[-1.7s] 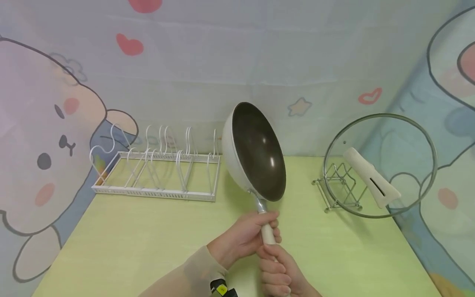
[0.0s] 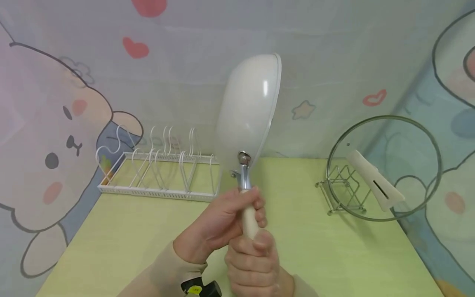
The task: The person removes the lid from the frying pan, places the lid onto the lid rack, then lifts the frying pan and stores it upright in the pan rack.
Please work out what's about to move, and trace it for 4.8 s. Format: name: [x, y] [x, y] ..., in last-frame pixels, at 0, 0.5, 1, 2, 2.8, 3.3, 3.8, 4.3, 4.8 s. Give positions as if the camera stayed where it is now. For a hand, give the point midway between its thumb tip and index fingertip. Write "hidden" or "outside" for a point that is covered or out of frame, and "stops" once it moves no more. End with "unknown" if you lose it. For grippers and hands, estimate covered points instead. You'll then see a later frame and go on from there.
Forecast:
white frying pan: [248, 120] [226, 107] [199, 102] [198, 124] [204, 142] [205, 146] [206, 149] stops
left hand: [255, 194] [233, 187] [201, 183] [203, 192] [213, 200] stops
right hand: [259, 241] [227, 239] [186, 238] [194, 237] [208, 240] [208, 241] [208, 242] [207, 242] [200, 238]

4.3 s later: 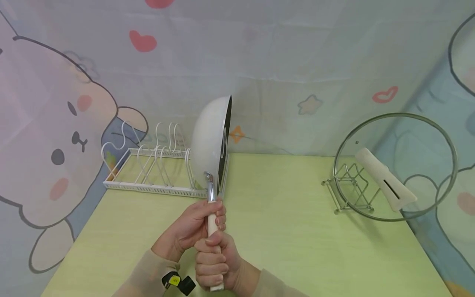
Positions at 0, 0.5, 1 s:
right hand: [213, 240] [206, 236] [234, 221]

